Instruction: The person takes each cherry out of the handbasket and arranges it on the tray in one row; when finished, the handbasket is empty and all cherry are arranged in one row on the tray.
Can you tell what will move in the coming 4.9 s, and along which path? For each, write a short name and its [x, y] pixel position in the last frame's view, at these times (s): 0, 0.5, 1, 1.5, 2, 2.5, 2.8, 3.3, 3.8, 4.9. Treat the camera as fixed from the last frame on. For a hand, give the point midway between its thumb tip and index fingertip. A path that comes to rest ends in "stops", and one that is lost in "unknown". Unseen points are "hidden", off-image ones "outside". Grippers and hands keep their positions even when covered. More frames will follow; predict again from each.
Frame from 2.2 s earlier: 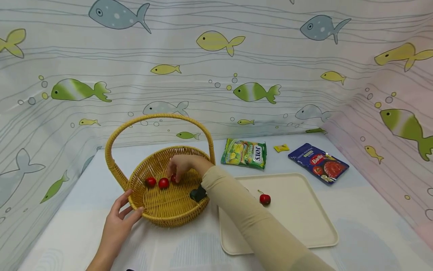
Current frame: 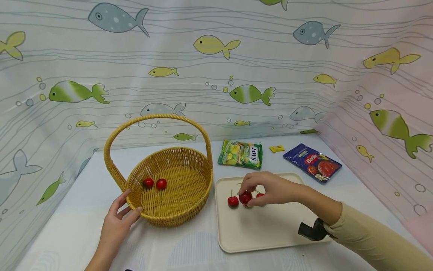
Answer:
red cherry: [246, 196] [270, 198] stops
right hand: [240, 202] [264, 201] [270, 200] [270, 200] [270, 199] [267, 194] [257, 189] [234, 185] [207, 183] [159, 183]

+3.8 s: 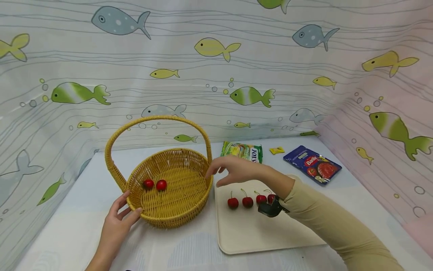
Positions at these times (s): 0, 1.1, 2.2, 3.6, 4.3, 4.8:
red cherry: [161, 185] [161, 185] [161, 185] [171, 177] [205, 184] [235, 188]
right hand: [207, 184] [159, 184] [157, 187] [165, 180] [199, 189] [229, 192]

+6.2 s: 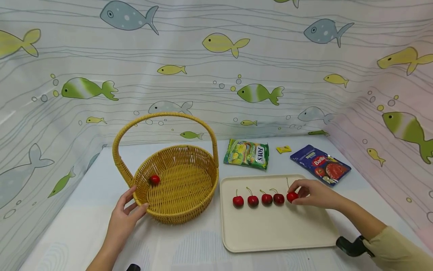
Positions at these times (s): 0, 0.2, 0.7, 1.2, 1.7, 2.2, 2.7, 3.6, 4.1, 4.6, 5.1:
right hand: [287, 199] [287, 200] [286, 200] [284, 191] [255, 185] [221, 180] [194, 183] [158, 179] [156, 174] [155, 180] [156, 184]

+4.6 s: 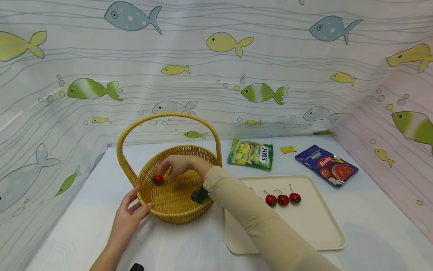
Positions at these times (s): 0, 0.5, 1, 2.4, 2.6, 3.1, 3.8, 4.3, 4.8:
red cherry: [158, 180] [159, 180] [159, 187] [189, 185] [202, 186] [237, 186] [280, 190] [302, 195] [309, 197]
right hand: [158, 180] [159, 183] [155, 188] [185, 188] [199, 189] [234, 189] [277, 193] [299, 197] [308, 199]

